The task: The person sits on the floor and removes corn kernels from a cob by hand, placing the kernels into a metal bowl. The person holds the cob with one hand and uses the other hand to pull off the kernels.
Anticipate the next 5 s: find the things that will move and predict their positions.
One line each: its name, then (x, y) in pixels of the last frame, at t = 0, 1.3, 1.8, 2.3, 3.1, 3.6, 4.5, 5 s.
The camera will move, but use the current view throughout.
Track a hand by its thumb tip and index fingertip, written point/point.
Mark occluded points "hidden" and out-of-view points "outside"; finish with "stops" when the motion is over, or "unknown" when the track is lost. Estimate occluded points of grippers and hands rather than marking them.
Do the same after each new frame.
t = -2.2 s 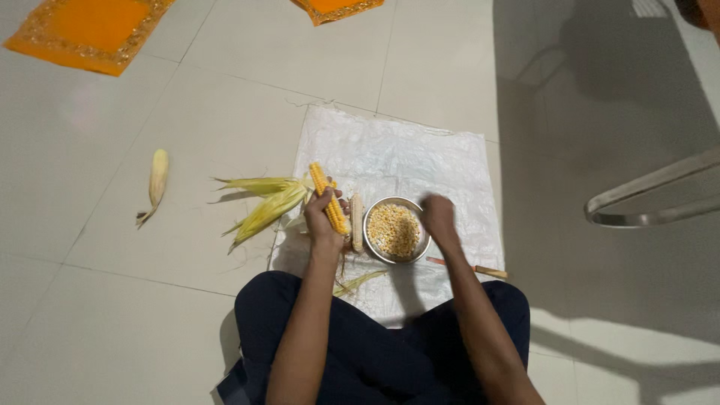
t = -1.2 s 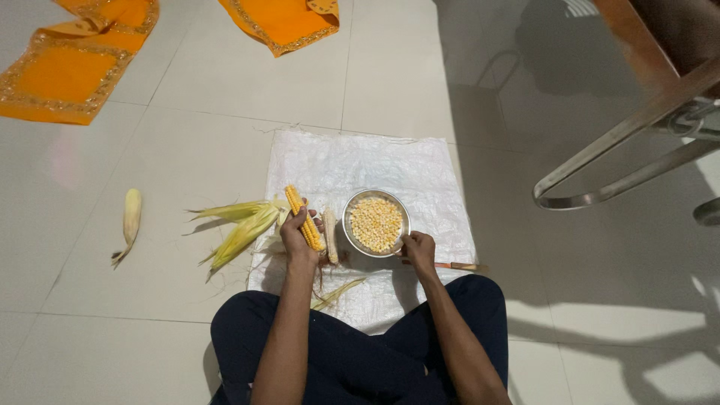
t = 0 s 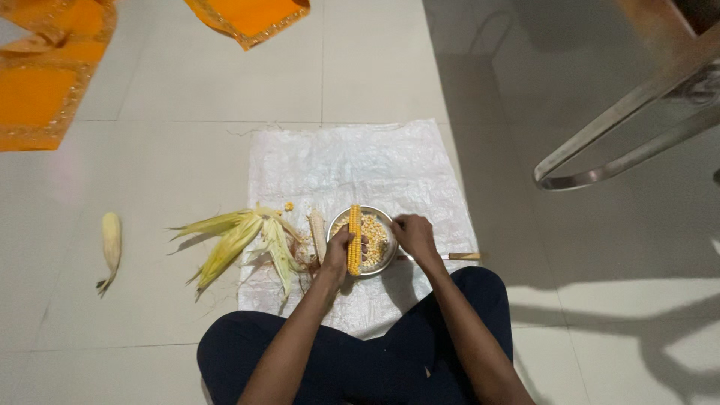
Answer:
partly shelled yellow corn cob: (354, 240) (373, 225) (366, 226) stops
left hand: (351, 234)/(359, 222) (375, 229)/(369, 209) (365, 224)/(367, 209) (359, 219)/(364, 208) (367, 222)/(363, 206) (373, 227)/(366, 210) (360, 220)/(365, 209) (363, 226)/(367, 208)
right hand: (388, 228)/(391, 228) (381, 216)/(379, 212) (377, 205)/(378, 210) (383, 215)/(373, 209) (373, 215)/(372, 208) (375, 218)/(373, 215) (375, 213)/(373, 217) (377, 214)/(377, 212)

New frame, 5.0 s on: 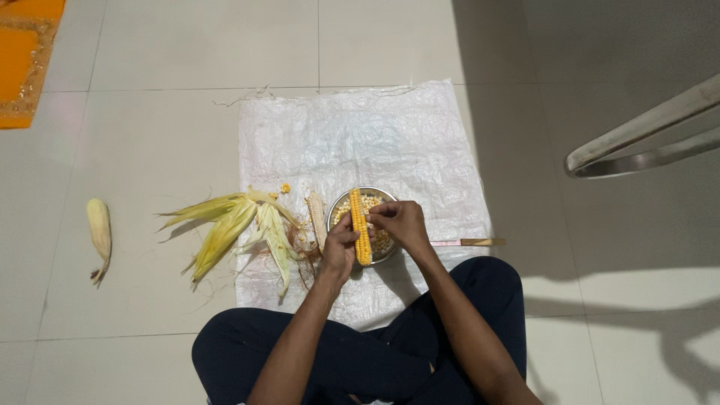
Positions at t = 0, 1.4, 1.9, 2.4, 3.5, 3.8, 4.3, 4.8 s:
left hand: (357, 232)/(362, 208) (369, 236)/(358, 206) (364, 237)/(362, 209) (363, 228)/(363, 208) (376, 240)/(363, 206) (370, 235)/(359, 207) (360, 232)/(357, 207) (359, 232)/(353, 207)

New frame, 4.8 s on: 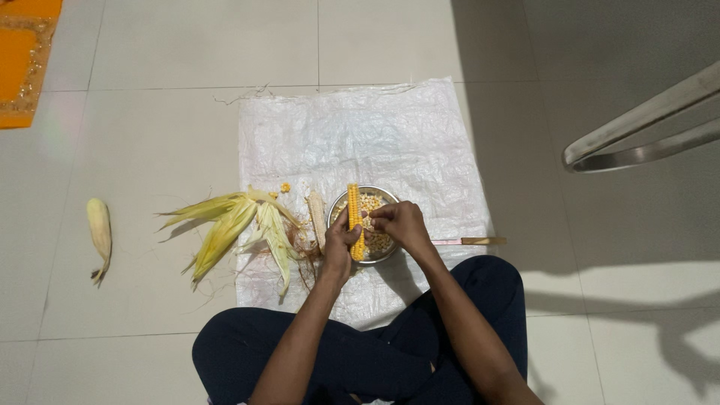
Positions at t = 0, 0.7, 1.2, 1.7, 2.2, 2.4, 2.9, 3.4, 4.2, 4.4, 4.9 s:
left hand: (359, 229)/(352, 204) (367, 233)/(355, 205) (377, 234)/(362, 201) (370, 239)/(358, 211) (355, 224)/(355, 208) (351, 222)/(358, 208) (350, 220)/(355, 207) (361, 228)/(353, 206) (360, 226)/(357, 202) (360, 231)/(355, 210) (355, 231)/(348, 210)
right hand: (375, 221)/(373, 213) (369, 219)/(366, 213) (373, 222)/(368, 215) (372, 221)/(366, 214) (372, 217)/(372, 214) (369, 219)/(375, 219) (372, 214)/(368, 218) (367, 222)/(365, 212) (366, 225)/(363, 216) (366, 229)/(363, 219) (364, 231)/(358, 219)

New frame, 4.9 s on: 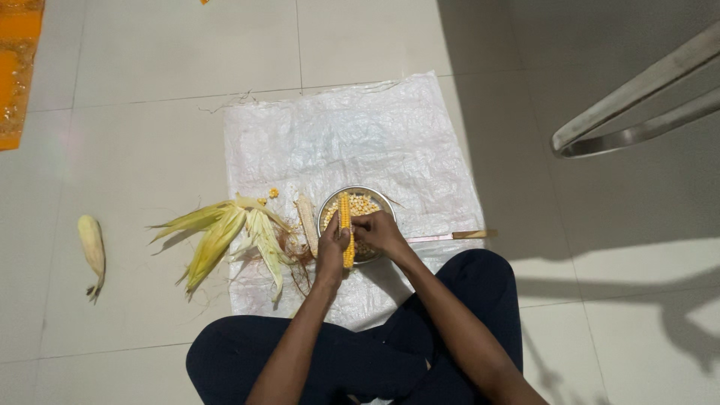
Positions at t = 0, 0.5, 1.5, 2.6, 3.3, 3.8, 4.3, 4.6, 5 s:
partly shelled yellow corn cob: (347, 230) (344, 228) (339, 231) (328, 226) (336, 227) (341, 228) (342, 228) (337, 224) (334, 226)
left hand: (346, 232)/(338, 211) (339, 224)/(344, 210) (350, 220)/(358, 220) (328, 227)/(334, 214) (332, 230)/(346, 214) (345, 232)/(352, 221) (347, 226)/(355, 219) (334, 226)/(351, 214) (345, 229)/(344, 213)
right hand: (355, 231)/(349, 220) (365, 210)/(358, 211) (357, 215)/(345, 224) (364, 214)/(359, 218) (363, 226)/(358, 219) (357, 220)/(351, 226) (357, 219)/(346, 222) (355, 216)/(345, 221) (352, 226)/(345, 228)

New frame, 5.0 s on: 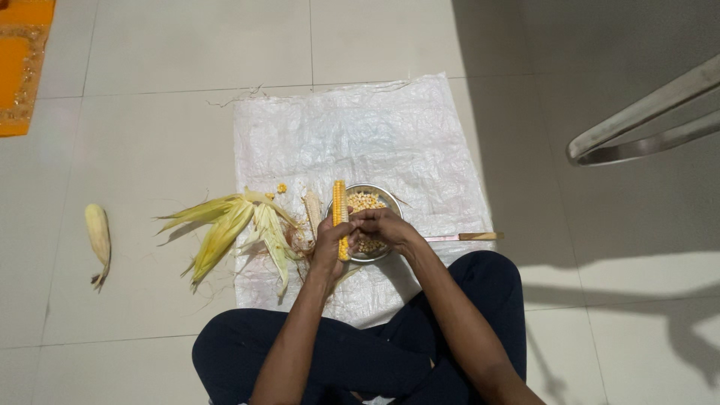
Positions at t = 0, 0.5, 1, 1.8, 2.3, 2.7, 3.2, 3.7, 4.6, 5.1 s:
left hand: (352, 224)/(351, 208) (339, 224)/(349, 204) (342, 226)/(350, 203) (354, 227)/(355, 209) (337, 223)/(348, 199) (336, 220)/(349, 203) (345, 222)/(352, 204) (359, 223)/(355, 206) (335, 217)/(344, 203) (328, 215)/(337, 202)
right hand: (358, 221)/(351, 224) (359, 218)/(350, 221) (368, 214)/(363, 220) (361, 219)/(355, 227) (361, 216)/(356, 217) (365, 208)/(364, 220) (370, 219)/(359, 220) (359, 219)/(353, 225) (368, 202)/(369, 217) (375, 209)/(368, 210)

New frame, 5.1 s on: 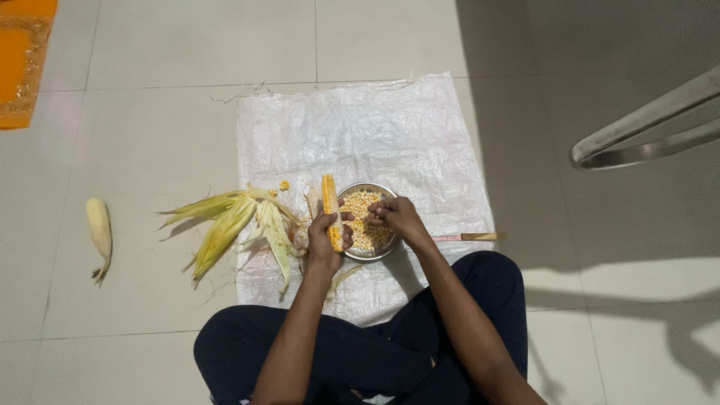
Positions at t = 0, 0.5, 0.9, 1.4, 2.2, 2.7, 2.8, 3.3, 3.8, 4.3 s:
right hand: (378, 209)/(371, 210) (379, 220)/(368, 215) (376, 214)/(370, 201) (355, 239)/(351, 216) (385, 219)/(366, 210) (365, 232)/(366, 212) (366, 227)/(365, 213) (384, 219)/(370, 206) (370, 220)/(368, 216) (371, 213)/(370, 208)

